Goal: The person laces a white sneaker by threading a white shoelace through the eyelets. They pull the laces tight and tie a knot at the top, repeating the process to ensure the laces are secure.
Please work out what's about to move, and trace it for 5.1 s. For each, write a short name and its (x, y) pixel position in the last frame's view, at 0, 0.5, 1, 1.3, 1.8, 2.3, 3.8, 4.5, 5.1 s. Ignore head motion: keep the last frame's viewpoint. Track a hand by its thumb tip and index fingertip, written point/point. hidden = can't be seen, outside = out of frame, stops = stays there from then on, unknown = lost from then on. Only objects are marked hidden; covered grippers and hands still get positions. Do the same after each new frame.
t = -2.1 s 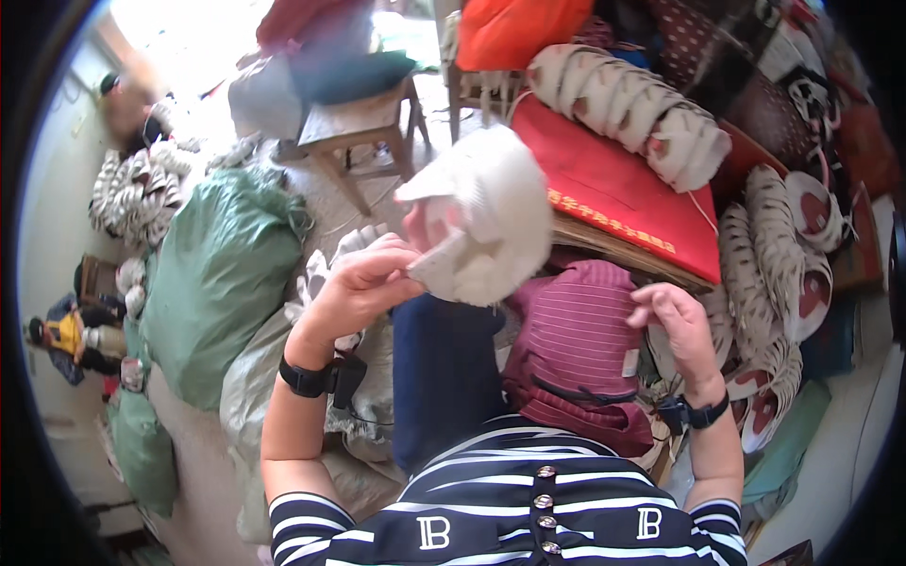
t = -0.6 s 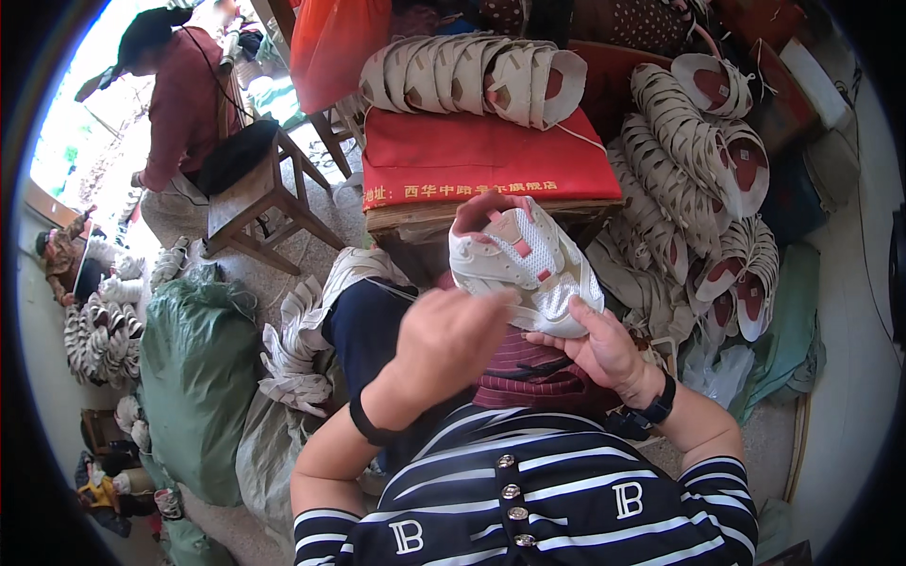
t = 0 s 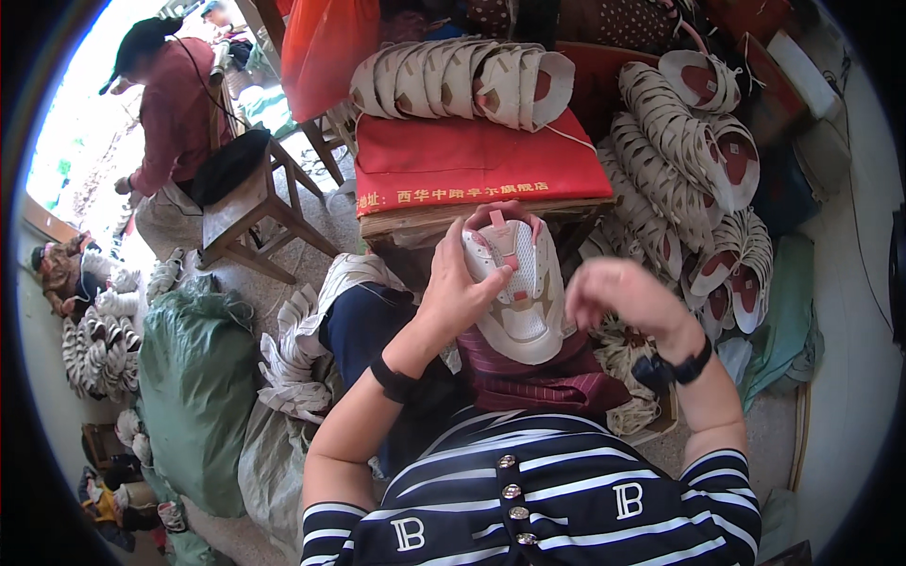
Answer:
white shoelace: hidden hidden hidden hidden (568, 293) (548, 324) (531, 292) stops
left hand: (503, 270)/(459, 220) (510, 268)/(482, 215) (500, 265)/(474, 222) (485, 277)/(467, 229) (526, 324)/(537, 324) (527, 339)/(524, 336) (507, 315)/(514, 289) stops
right hand: (574, 301)/(561, 304) (541, 250)/(538, 221) (627, 357)/(629, 367) (618, 351)/(616, 358) (615, 280)/(610, 283) (575, 294)/(556, 268) (535, 295)/(543, 288) stops

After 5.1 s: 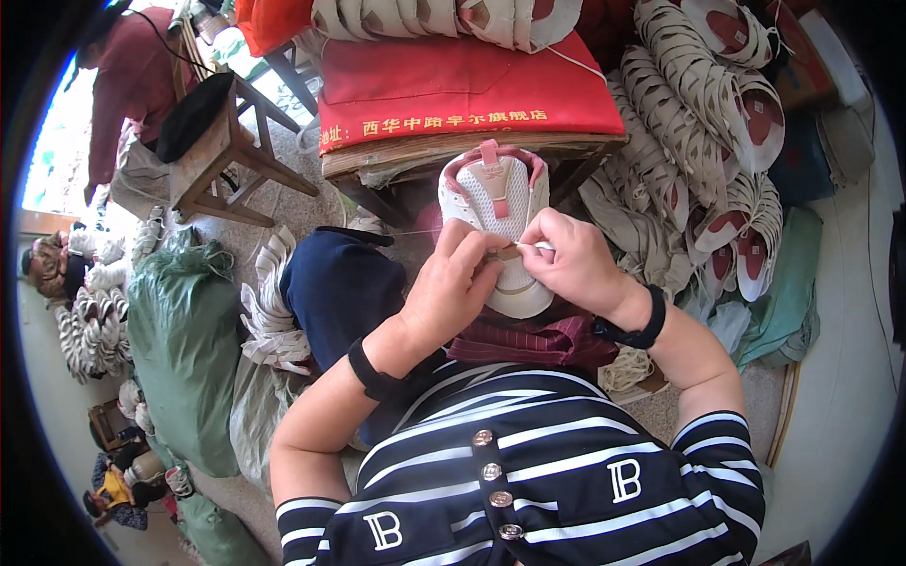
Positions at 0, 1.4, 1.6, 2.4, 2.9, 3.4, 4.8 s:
white shoelace: (521, 245) (528, 241) (528, 247) (494, 247) (496, 246) (501, 242) (505, 244)
left hand: (496, 267)/(508, 243) (502, 258)/(493, 243) (498, 257)/(491, 245) (177, 342)/(173, 335) (187, 350)/(184, 347) (198, 277)/(195, 267) (482, 255)/(474, 254)
right hand: (524, 250)/(534, 240) (516, 246)/(517, 233) (518, 254)/(514, 237) (595, 271)/(596, 271) (703, 230)/(701, 217) (697, 255)/(695, 252) (538, 250)/(544, 242)

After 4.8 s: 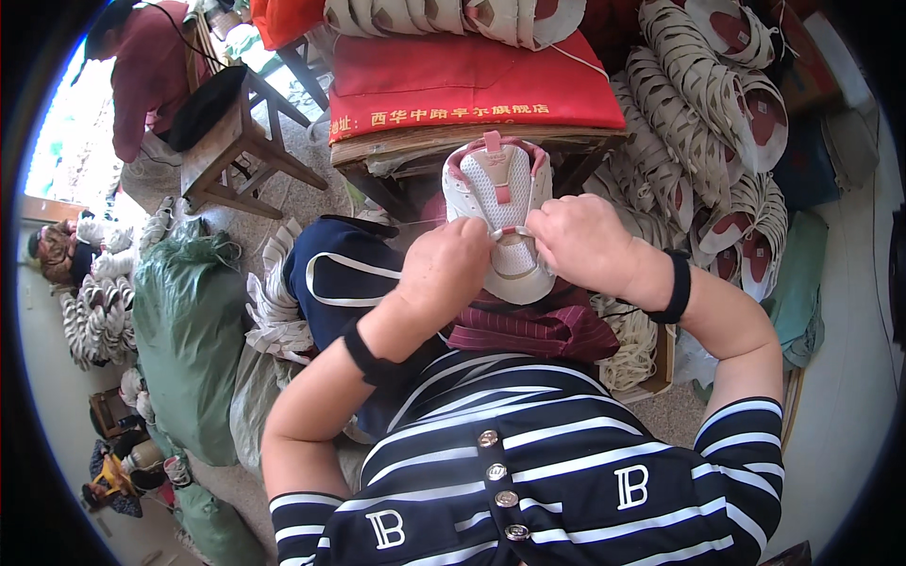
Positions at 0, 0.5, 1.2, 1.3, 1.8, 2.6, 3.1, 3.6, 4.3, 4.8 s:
white and pink sneaker upper: (504, 216) (509, 219) (509, 216) (512, 216) (509, 200) (511, 231) (487, 210) (474, 217) stops
white shoelace: (507, 232) (510, 230) (519, 225) (521, 224) (540, 229) (529, 219) (510, 211) (509, 205) (496, 212) (545, 230)
left hand: (485, 243)/(476, 241) (480, 238)/(488, 215) (505, 184)/(497, 187) (506, 187)/(498, 185) (522, 226)/(522, 217) (517, 202)/(520, 194) (492, 200)/(497, 192) (492, 197)/(472, 172) (490, 201)/(474, 175) (540, 244)/(563, 245)
right hand: (539, 240)/(546, 232) (552, 231)/(532, 201) (542, 233)/(538, 205) (543, 229)/(539, 206) (548, 231)/(551, 210) (544, 228)/(547, 210) (526, 197)/(529, 206) (533, 168)/(524, 173) (496, 200)/(487, 194) unknown

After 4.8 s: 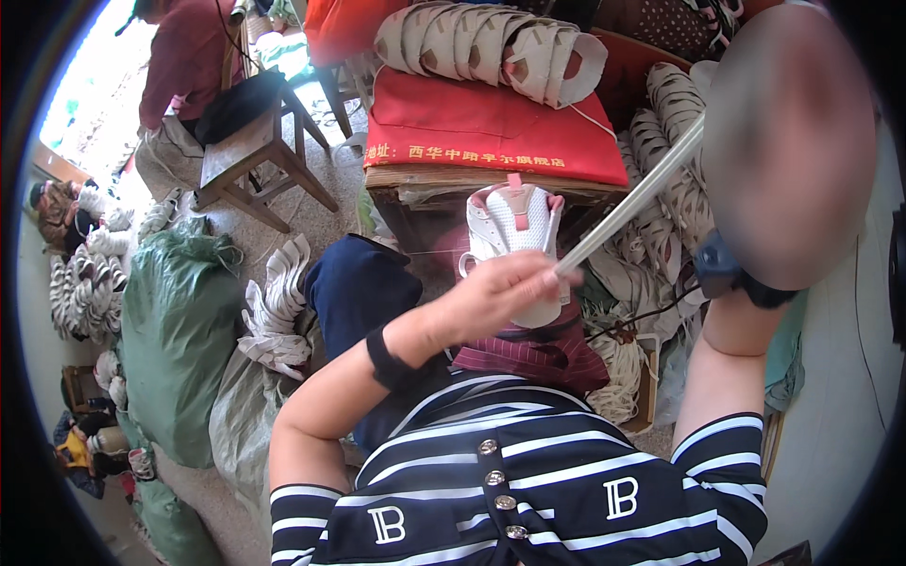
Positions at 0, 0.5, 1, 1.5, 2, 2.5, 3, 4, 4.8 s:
white and pink sneaker upper: (517, 241) (517, 241) (518, 258) (516, 259) (515, 250) (516, 260) stops
white shoelace: (573, 260) (551, 126) (518, 254) (520, 255) (525, 213) (514, 255) (520, 259) stops
left hand: (555, 278)/(572, 282) (496, 114)/(571, 169) (527, 89)/(570, 132) (412, 78)/(461, 96) (386, 53)/(459, 73) (266, 140)/(284, 130) (195, 243)/(199, 235) (485, 260)/(489, 279) (480, 255)/(497, 234)

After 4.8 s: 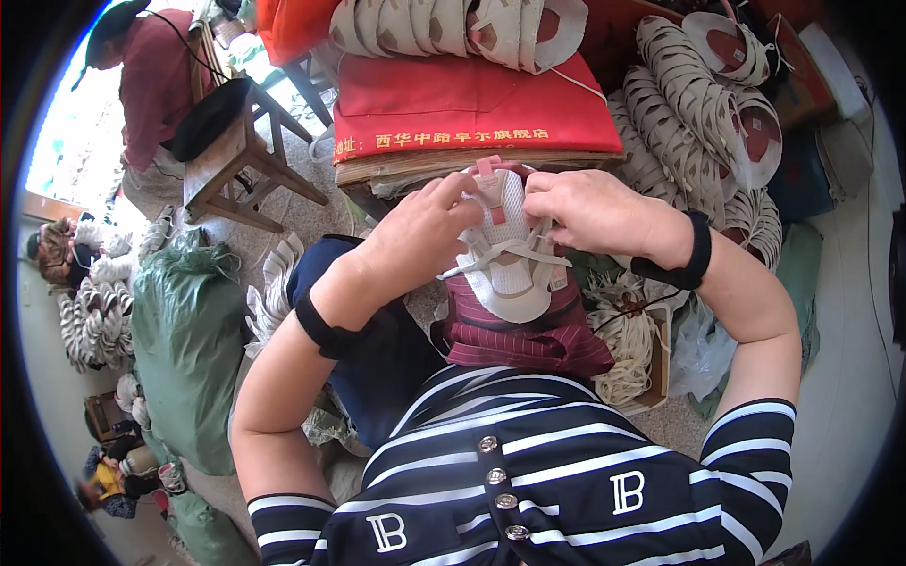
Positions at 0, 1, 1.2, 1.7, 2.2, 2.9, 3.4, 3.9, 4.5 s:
white and pink sneaker upper: (505, 241) (508, 252) (504, 286) (494, 259) (432, 283) (498, 242) stops
white shoelace: (507, 249) (517, 249) (507, 255) (494, 260) (429, 270) (494, 248) (501, 250) (487, 250) (502, 231)
left hand: (461, 244)/(477, 221) (508, 229)/(512, 230) (513, 219)/(514, 224) (509, 218)/(528, 215) (349, 53)/(425, 36) (353, 17)/outside (319, 26)/(336, 16) (340, 15)/outside (268, 181)/(272, 174)
right hand: (554, 236)/(543, 218) (513, 210)/(524, 226) (524, 255)/(527, 251) (542, 199)/(536, 247) (641, 62)/(612, 53) (543, 240)/(536, 232) (550, 251)/(554, 244) (522, 229)/(517, 210) (600, 147)/(595, 162)

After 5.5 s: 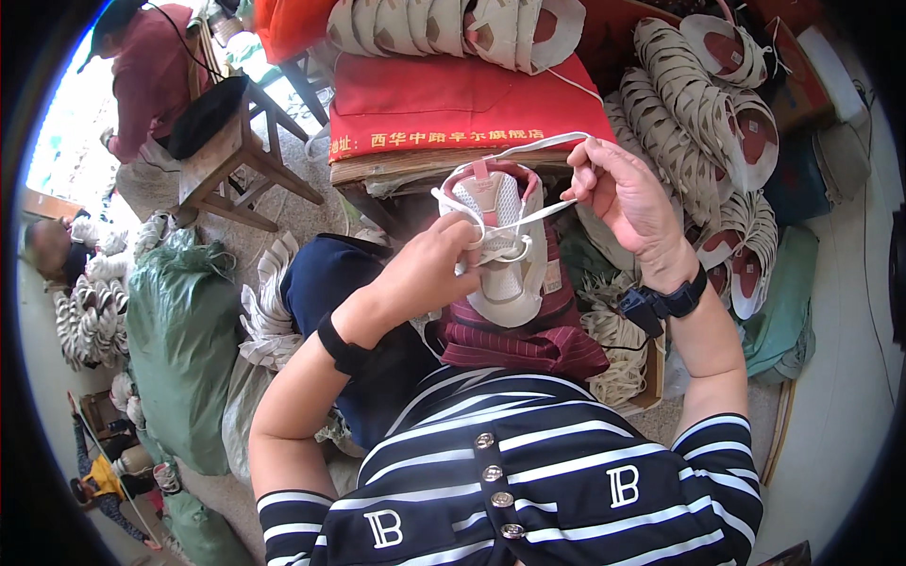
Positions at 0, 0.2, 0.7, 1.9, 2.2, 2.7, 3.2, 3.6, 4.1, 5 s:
left hand: (473, 273)/(470, 259) (460, 262)/(468, 250) (463, 237)/(456, 227) (480, 246)/(469, 249) (440, 223)/(434, 217) (458, 226)/(452, 227) (390, 209)/(398, 206) (359, 220)/(378, 219) (212, 246)/(219, 235) (431, 208)/(453, 222)
right hand: (594, 145)/(575, 158) (591, 145)/(574, 158) (573, 134)/(558, 157) (673, 109)/(678, 142) (577, 193)/(578, 169) (521, 235)/(528, 238) (513, 235)/(513, 220) (514, 227)/(514, 220) (610, 199)/(611, 197) (521, 230)/(522, 216)

